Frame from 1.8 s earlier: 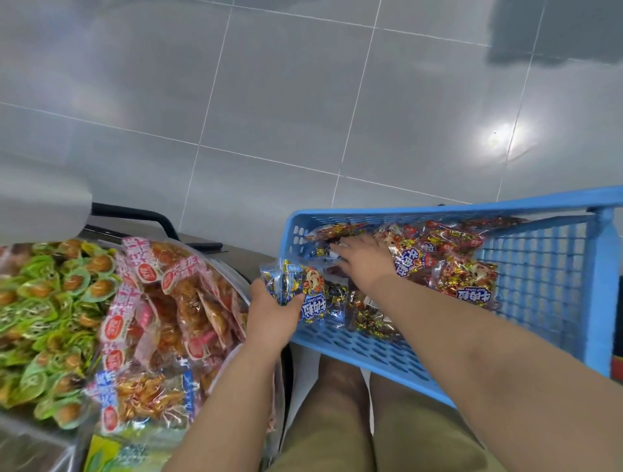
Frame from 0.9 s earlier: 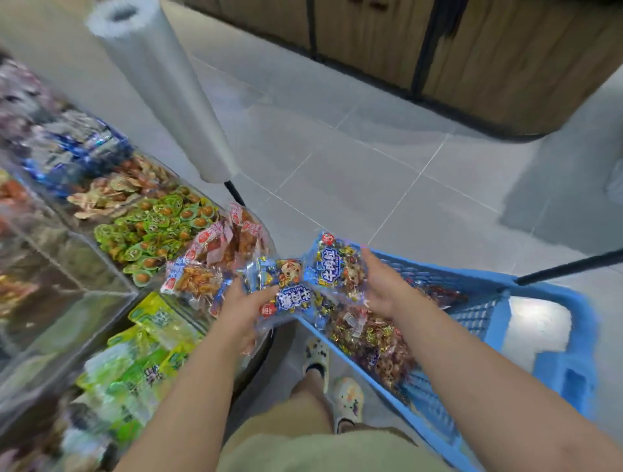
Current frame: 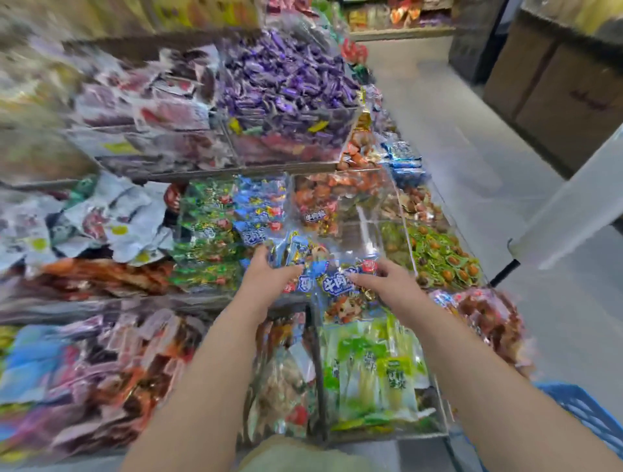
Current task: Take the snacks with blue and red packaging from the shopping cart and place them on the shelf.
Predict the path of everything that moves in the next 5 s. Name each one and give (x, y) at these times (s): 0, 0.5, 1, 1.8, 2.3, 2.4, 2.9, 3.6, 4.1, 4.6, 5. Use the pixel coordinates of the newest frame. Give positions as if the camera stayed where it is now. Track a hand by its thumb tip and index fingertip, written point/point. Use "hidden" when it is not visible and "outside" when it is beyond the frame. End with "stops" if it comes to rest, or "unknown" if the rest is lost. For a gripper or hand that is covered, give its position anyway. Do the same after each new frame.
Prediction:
blue snack packet: (345, 288) (192, 217) (203, 211) (196, 213) (196, 213) (196, 213) hidden hidden hidden hidden hidden
blue snack packet: (298, 261) (146, 213) (159, 189) (193, 200) (185, 184) (190, 174) (202, 208) (207, 214) (212, 201) stops
blue snack packet: (278, 255) (147, 230) (167, 215) (195, 218) (192, 206) (196, 213) (178, 217) (172, 210) (198, 217) (220, 248) (256, 241)
left hand: (300, 260)/(264, 241) (176, 226)/(139, 221) (198, 217)/(168, 209) (218, 226)/(184, 217) (207, 205)/(188, 206) (189, 207)/(177, 210) (165, 209)/(154, 213) (169, 207)/(159, 205) (199, 234)/(184, 218) (235, 243)/(221, 225) (238, 239)/(231, 238)
right hand: (344, 277)/(358, 277) (255, 232)/(274, 213) (280, 257)/(251, 219) (260, 240)/(271, 200) (247, 229)/(264, 232) (263, 215)/(274, 214) (248, 233)/(247, 216) (260, 256)/(243, 221) (248, 248)/(254, 200) (239, 254)/(234, 200) (272, 259)/(283, 245)

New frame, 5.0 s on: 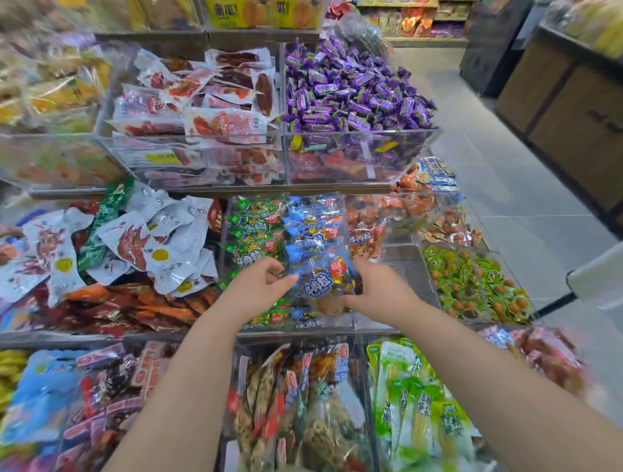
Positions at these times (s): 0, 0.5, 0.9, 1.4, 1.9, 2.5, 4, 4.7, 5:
blue snack packet: (322, 277) (316, 290) (317, 293) (320, 293) (314, 298) (330, 302) hidden hidden hidden
left hand: (299, 273)/(285, 268) (293, 285)/(291, 278) (312, 286)/(305, 267) (311, 287)/(305, 275) (303, 288)/(290, 281) (337, 274)/(334, 273) outside outside outside
right hand: (335, 296)/(349, 281) (325, 294)/(328, 266) (324, 300)/(332, 284) (330, 292)/(330, 281) (326, 295)/(328, 255) (377, 296)/(379, 289) outside outside outside

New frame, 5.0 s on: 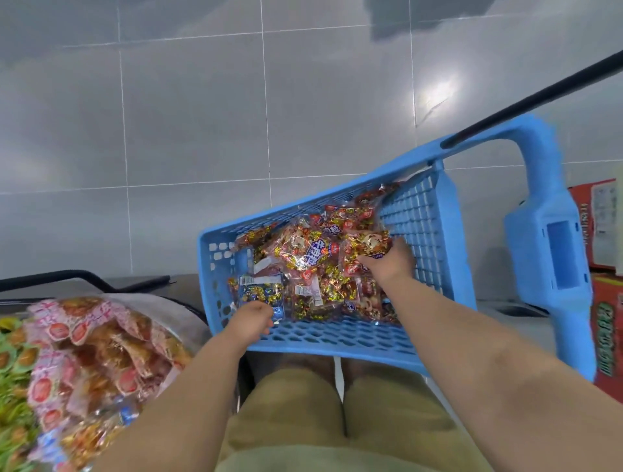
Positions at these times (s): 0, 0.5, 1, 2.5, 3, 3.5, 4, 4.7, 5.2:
red snack packet: (366, 248) (308, 280) (188, 283) hidden hidden hidden hidden hidden hidden
blue snack packet: (261, 296) (261, 296) (258, 300) (251, 280) (242, 284) (224, 310) outside outside outside
red snack packet: (303, 247) (303, 247) (303, 247) (303, 247) (290, 254) (294, 269) outside outside outside
left hand: (269, 307)/(272, 316) (295, 265)/(298, 271) (199, 273)/(185, 280) (239, 271)/(237, 266) (228, 272)/(217, 276) (213, 307)/(200, 303) outside outside outside
right hand: (359, 255)/(396, 240) (303, 283)/(320, 255) (264, 288)/(258, 274) (240, 284)/(253, 268) (290, 256)/(312, 226) (300, 275)/(313, 238) outside/(112, 463) outside outside

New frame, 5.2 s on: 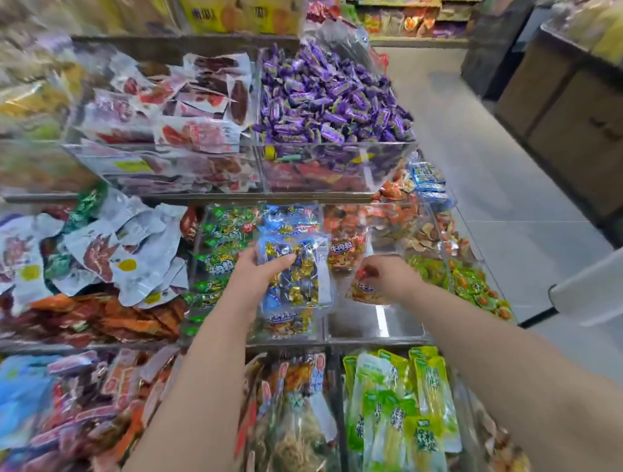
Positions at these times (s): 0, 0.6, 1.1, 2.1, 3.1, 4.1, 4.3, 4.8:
red snack packet: hidden hidden hidden hidden (238, 282) (241, 337) (230, 333) (222, 324)
blue snack packet: (294, 272) (300, 234) (303, 229) (305, 229) (346, 253) (294, 294) (285, 319) (277, 317)
red snack packet: (370, 282) (347, 260) (347, 276) (345, 254) hidden (340, 251) stops
left hand: (294, 248)/(263, 239) (297, 226)/(279, 221) (301, 226)/(286, 220) (298, 230)/(288, 224) (227, 259)/(234, 258) (241, 308)/(247, 301) (231, 303)/(233, 300) (220, 296)/(222, 292)
right hand: (363, 280)/(359, 273) (347, 278)/(335, 250) (347, 294)/(364, 269) (336, 269)/(383, 252) (365, 253)/(347, 250) (311, 303)/(329, 267) (315, 319)/(303, 269) (294, 318)/(298, 275)

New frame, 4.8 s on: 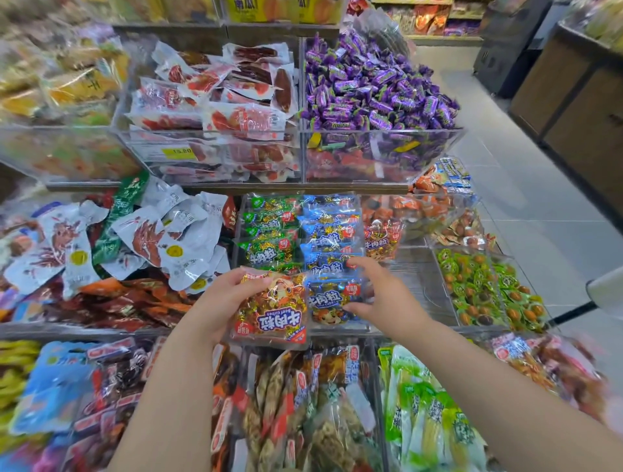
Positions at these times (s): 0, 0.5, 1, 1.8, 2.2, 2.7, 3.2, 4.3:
red snack packet: (272, 308) (277, 315) (275, 313) (276, 309) (277, 306) (329, 279) (433, 256) (378, 256)
blue snack packet: (334, 300) (335, 301) (338, 309) (323, 302) (327, 307) (341, 314) (341, 314) hidden
left hand: (272, 279)/(269, 277) (280, 287)/(278, 283) (270, 289)/(274, 282) (269, 287)/(272, 281) (276, 284)/(272, 279) (311, 246)/(311, 253) (414, 268)/(404, 275) (365, 259)/(350, 243)
right hand: (340, 305)/(344, 262) (344, 302)/(358, 287) (344, 318)/(350, 277) (312, 308)/(315, 257) (314, 314)/(315, 255) (390, 273)/(383, 266) (435, 279)/(433, 268) (379, 273)/(394, 256)

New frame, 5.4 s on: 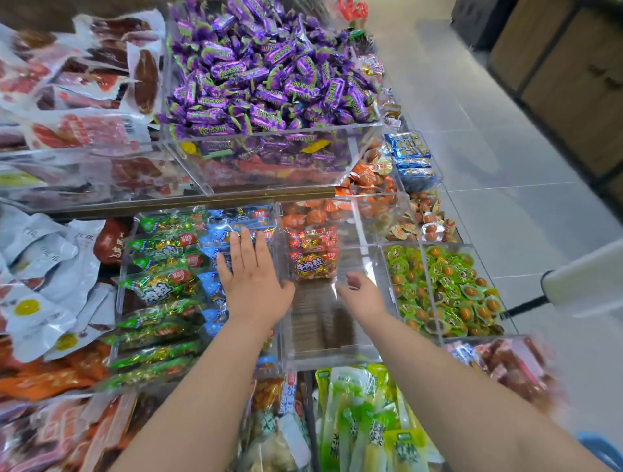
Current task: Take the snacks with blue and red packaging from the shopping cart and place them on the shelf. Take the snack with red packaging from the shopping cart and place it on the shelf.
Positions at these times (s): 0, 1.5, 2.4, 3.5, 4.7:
left hand: (286, 274)/(254, 229) outside outside outside outside
right hand: (335, 285)/(347, 275) outside outside outside outside

